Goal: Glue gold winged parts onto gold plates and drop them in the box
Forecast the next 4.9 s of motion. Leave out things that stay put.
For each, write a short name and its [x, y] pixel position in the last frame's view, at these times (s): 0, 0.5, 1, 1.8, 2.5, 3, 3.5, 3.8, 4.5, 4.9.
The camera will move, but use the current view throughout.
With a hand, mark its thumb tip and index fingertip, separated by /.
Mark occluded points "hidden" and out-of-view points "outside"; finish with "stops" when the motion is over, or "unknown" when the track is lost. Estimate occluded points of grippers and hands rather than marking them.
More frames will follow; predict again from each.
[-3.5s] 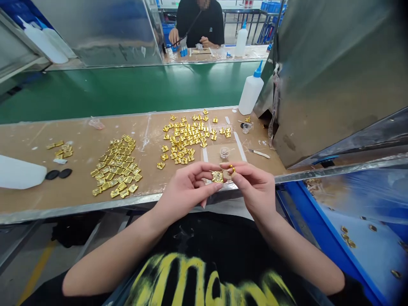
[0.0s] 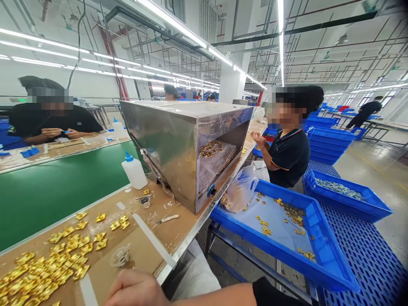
gold square plate: hidden hidden hidden hidden hidden hidden [84, 300] [105, 290] [108, 287] [113, 286]
thin wooden glue stick: [124, 252] [124, 252] [124, 252] [124, 252] [124, 252] [124, 252] [133, 244] [129, 247] [119, 253] [118, 269]

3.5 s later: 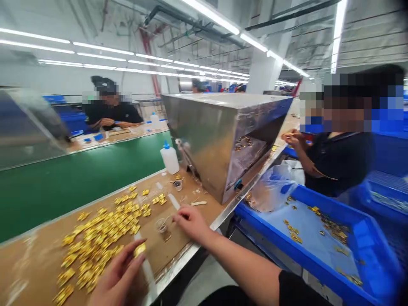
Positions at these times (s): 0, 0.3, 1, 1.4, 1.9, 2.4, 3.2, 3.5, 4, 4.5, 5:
gold square plate: [140, 250] [152, 247] [153, 246] stops
thin wooden glue stick: [171, 218] [168, 220] [161, 223] [161, 235] [155, 242] [162, 223] [157, 240] stops
left hand: [144, 255]/[149, 240] [156, 249]/[155, 237] [157, 250]/[157, 237] [163, 252]/[160, 241] stops
right hand: [173, 215]/[176, 224] [169, 216]/[177, 221] [162, 217]/[173, 218] [167, 222]/[178, 232] [160, 230]/[173, 237] [164, 214]/[175, 220] [161, 229]/[174, 237] [160, 230]/[173, 236] stops

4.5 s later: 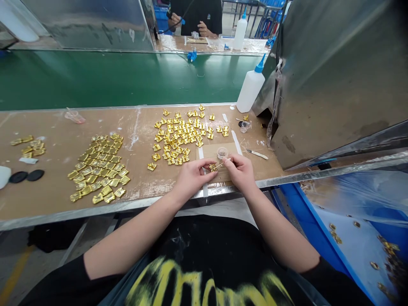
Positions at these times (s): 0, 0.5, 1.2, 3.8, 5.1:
gold square plate: [213, 167] [213, 167] [213, 168] hidden [234, 185]
thin wooden glue stick: [219, 164] [220, 164] [221, 163] [228, 153] [228, 153]
right hand: [223, 159]/[232, 170] [223, 159]/[232, 170] [223, 159]/[231, 170] outside/[379, 138] [254, 168]/[251, 170]

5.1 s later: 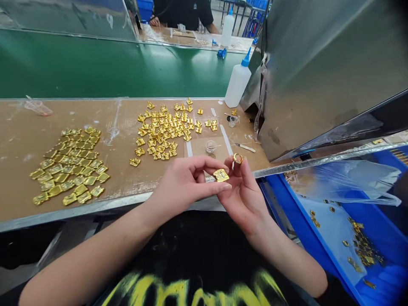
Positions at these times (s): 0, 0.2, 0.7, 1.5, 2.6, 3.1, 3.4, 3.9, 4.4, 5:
gold square plate: [221, 175] [221, 176] [220, 177] [221, 180] [220, 181] [218, 184] [218, 184] [218, 184] [216, 185] [211, 190]
gold ring-shaped winged part: [238, 159] [235, 159] [232, 161] [233, 164] [233, 166] [230, 169] [230, 170] [232, 171] [230, 170] [234, 175]
left hand: [229, 186]/[227, 172] [230, 186]/[227, 172] [229, 188]/[225, 174] [229, 191]/[227, 175] [229, 193]/[227, 175] [230, 194]/[221, 179] [225, 193]/[221, 179] [223, 193]/[226, 178] [222, 195]/[227, 180] [212, 202]/[229, 189]
right hand: [241, 156]/[238, 159] [236, 156]/[235, 159] [232, 160]/[231, 163] [235, 161]/[232, 164] [235, 163]/[231, 166] [234, 167]/[228, 169] [236, 169]/[230, 171] [236, 170]/[231, 172] [233, 169]/[226, 171] [234, 173]/[228, 176]

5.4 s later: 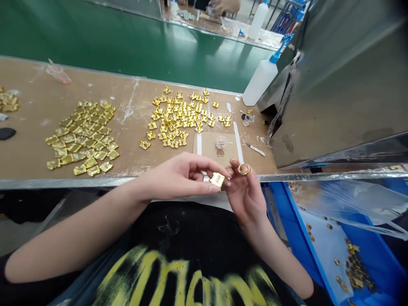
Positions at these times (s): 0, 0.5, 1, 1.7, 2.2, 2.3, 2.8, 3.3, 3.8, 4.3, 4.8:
gold square plate: [217, 179] [214, 177] [215, 173] [223, 179] [223, 181] [222, 180] [225, 183] [229, 193] [232, 208] [247, 206] [261, 209]
gold ring-shaped winged part: [244, 169] [239, 162] [243, 171] [228, 179] [228, 180] [226, 180] [228, 181] [233, 190] [235, 205] [249, 196] [260, 199]
left hand: [221, 191]/[230, 180] [220, 187]/[220, 175] [222, 184]/[221, 171] [231, 193]/[229, 178] [233, 197]/[232, 181] [233, 196]/[231, 181] [236, 201]/[233, 182] [242, 215]/[237, 192] [246, 240]/[239, 211] [255, 231]/[241, 190] [261, 222]/[266, 197]
right hand: [248, 168]/[242, 171] [242, 161]/[244, 155] [247, 172]/[239, 174] [228, 182]/[226, 179] [227, 183]/[224, 182] [227, 183]/[224, 182] [237, 192]/[228, 183] [234, 197]/[235, 193] [236, 207]/[234, 211] [241, 204]/[243, 202] [251, 203]/[252, 203]

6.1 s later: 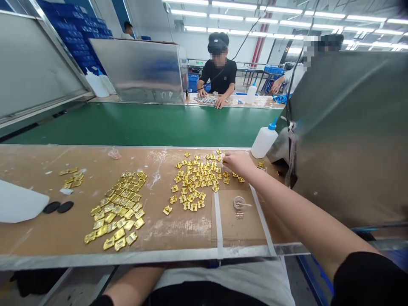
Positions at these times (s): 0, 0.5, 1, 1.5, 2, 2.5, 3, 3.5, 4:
pile of assembled gold winged pieces: [199, 178] [199, 178] [199, 178] [205, 174] [211, 168] [204, 164] [208, 162] stops
pile of flat gold plates: [119, 210] [119, 210] [119, 210] [119, 210] [119, 210] [119, 210] [119, 210] [120, 217] [129, 220]
right hand: [225, 162]/[227, 165] [233, 163]/[228, 163] [262, 192]/[256, 189] [258, 194]/[254, 194] [255, 193]/[252, 195] [255, 192]/[252, 194] [256, 193]/[252, 194] [256, 197]/[254, 198] [253, 195]/[251, 197]

